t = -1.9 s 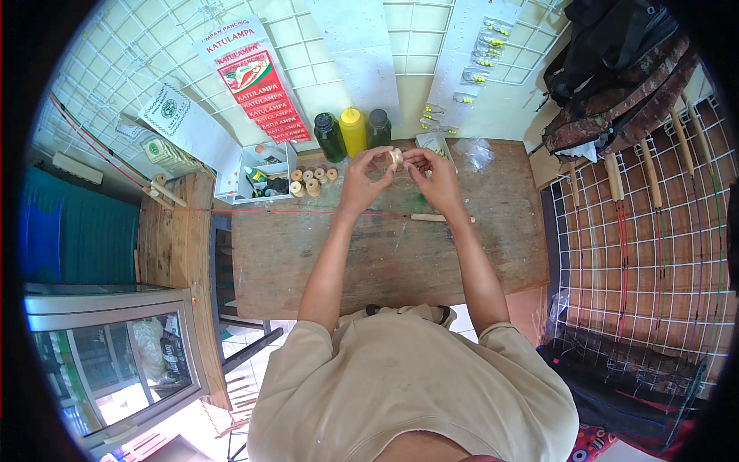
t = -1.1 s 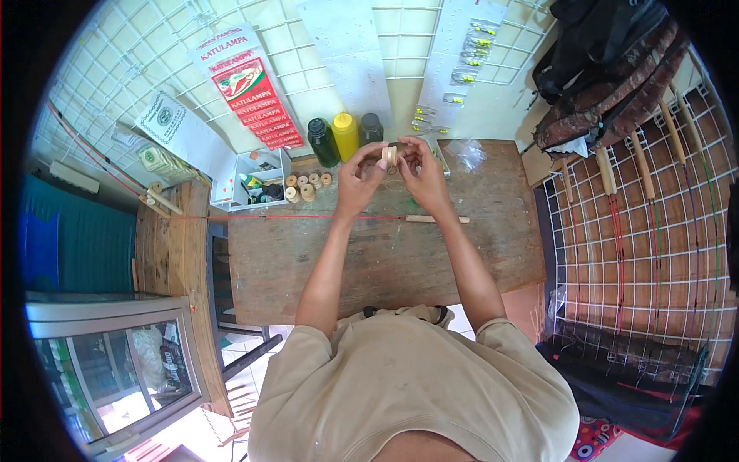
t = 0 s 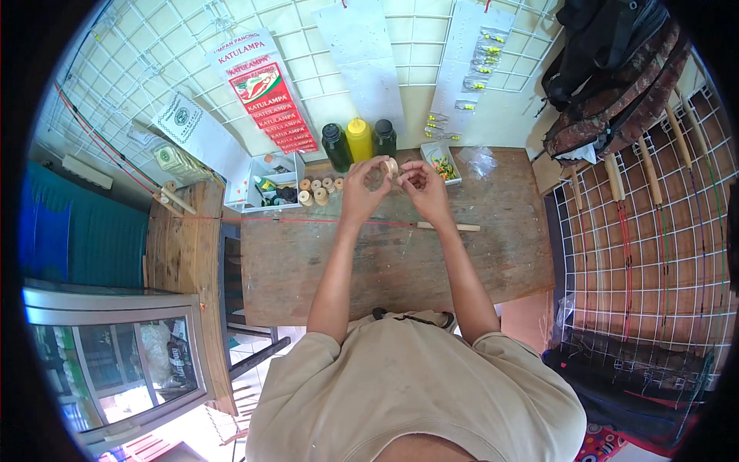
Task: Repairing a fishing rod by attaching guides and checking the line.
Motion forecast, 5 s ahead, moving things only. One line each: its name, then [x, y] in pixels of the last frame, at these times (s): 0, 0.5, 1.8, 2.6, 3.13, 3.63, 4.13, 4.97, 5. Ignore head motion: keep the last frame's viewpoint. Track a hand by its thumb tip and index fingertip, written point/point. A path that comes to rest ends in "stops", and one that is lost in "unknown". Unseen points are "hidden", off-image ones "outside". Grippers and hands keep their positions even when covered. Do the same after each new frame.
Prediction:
small wooden spool: [391, 169] [391, 164] [393, 177] [398, 177] [413, 175] [417, 175] [424, 178] [431, 186] [430, 186]
left hand: [390, 179]/[389, 160] [389, 174]/[385, 153] [388, 179]/[389, 167] [395, 181]/[394, 166] [408, 178]/[398, 154] [413, 184]/[409, 167] [418, 191]/[414, 169] [422, 195]/[422, 181] [422, 196]/[422, 180]
right hand: [400, 182]/[404, 169] [394, 180]/[403, 162] [399, 186]/[402, 168] [404, 188]/[409, 174] [415, 179]/[413, 165] [423, 173]/[415, 164] [422, 179]/[424, 164] [428, 190]/[429, 179] [428, 192]/[429, 179]

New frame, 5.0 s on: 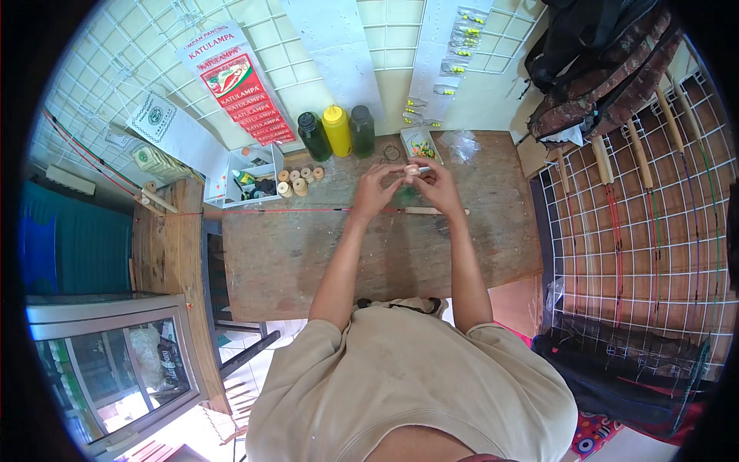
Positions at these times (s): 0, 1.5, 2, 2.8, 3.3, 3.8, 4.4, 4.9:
small wooden spool: [412, 172] [411, 194] [409, 198] [391, 201] stops
red fishing rod with wooden handle: [321, 209] [312, 204] [314, 205] [304, 204] stops
left hand: [404, 182]/[403, 166] [380, 208]/[381, 195] [393, 211]/[394, 202] [381, 208]/[380, 198] [387, 211]/[388, 194] stops
right hand: [410, 177]/[411, 165] [413, 198]/[409, 186] [412, 202]/[405, 192] [397, 205]/[393, 192] [397, 206]/[394, 193] [402, 189]/[400, 180] [403, 192]/[402, 188] [409, 213]/[409, 209]

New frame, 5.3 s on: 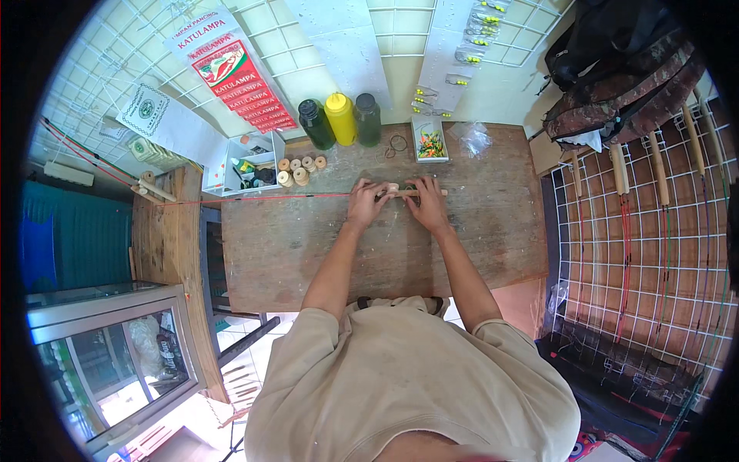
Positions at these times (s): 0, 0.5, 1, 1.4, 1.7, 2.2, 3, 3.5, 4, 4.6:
right hand: [408, 198]/[409, 181] [400, 198]/[393, 184] [401, 196]/[397, 183] [402, 201]/[400, 177] [403, 202]/[398, 178] [403, 203]/[399, 179] [406, 199]/[404, 186] [411, 203]/[410, 188] [422, 203]/[423, 192] [422, 204]/[422, 200]

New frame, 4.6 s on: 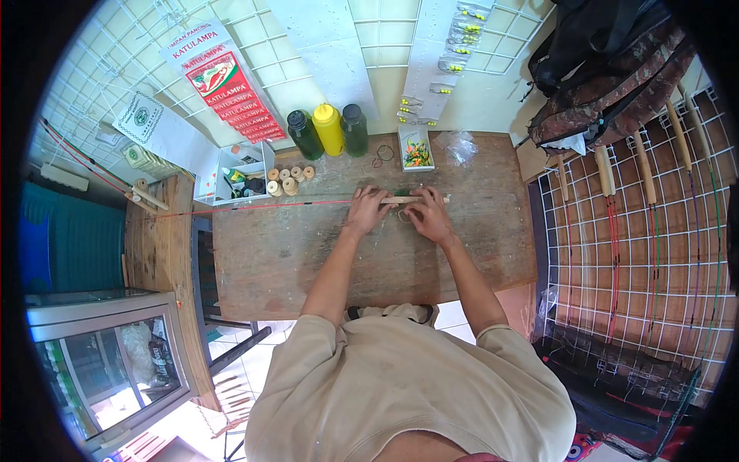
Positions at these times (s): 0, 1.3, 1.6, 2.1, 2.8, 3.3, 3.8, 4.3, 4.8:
right hand: [409, 213]/[409, 208] [401, 196]/[397, 192] [405, 199]/[399, 194] [399, 205]/[397, 196] [397, 205]/[396, 194] [397, 208]/[396, 196] [396, 208]/[393, 197] [400, 211]/[396, 205] [406, 216]/[400, 209]

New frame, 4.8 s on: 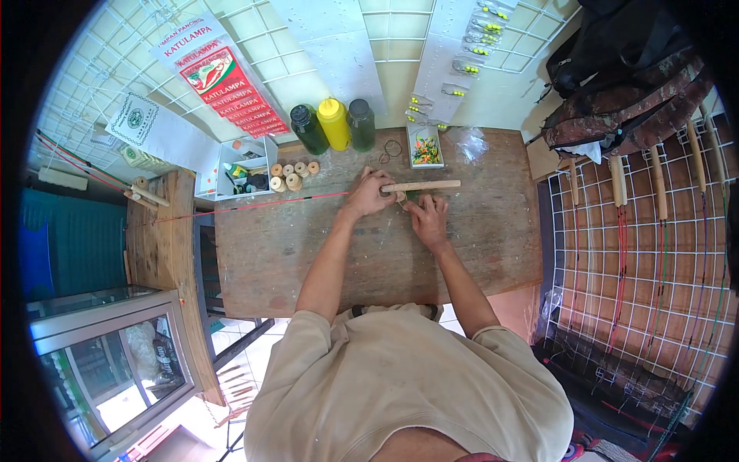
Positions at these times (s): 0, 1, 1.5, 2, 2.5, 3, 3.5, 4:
left hand: [394, 199]/[393, 187] [395, 191]/[393, 180] [395, 188]/[393, 178] [395, 189]/[394, 176] [390, 202]/[395, 188] [392, 209]/[394, 201] [393, 201]/[393, 193] [394, 198]/[393, 188]
right hand: [413, 213]/[407, 206] [416, 203]/[408, 196] [403, 208]/[393, 199] [413, 198]/[415, 188] [403, 197]/[405, 189] [399, 205]/[402, 200] [397, 197]/[401, 194] [399, 193]/[401, 191]

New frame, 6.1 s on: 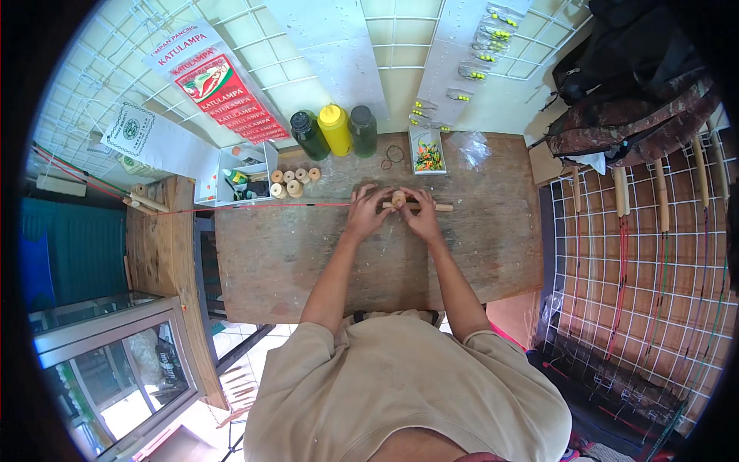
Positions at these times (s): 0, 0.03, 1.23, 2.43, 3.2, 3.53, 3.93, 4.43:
small wooden spool: [398, 199] [399, 199] [398, 195] [409, 217] [396, 233] hidden hidden hidden
red fishing rod with wooden handle: [309, 204] [310, 204] [310, 204] [324, 194] [311, 184] [334, 155] [377, 142] [386, 140]
left hand: [394, 211]/[391, 186] [394, 211]/[391, 187] [375, 212]/[375, 194] [379, 215]/[373, 211] [371, 222]/[364, 217] [382, 223]/[377, 215] [391, 223]/[387, 212] [390, 217]/[387, 209]
right hand: [402, 205]/[403, 188] [402, 204]/[402, 188] [399, 215]/[397, 194] [410, 220]/[407, 211] [399, 235]/[399, 225] [397, 237]/[399, 225] [410, 228]/[411, 214] [398, 225]/[399, 211]

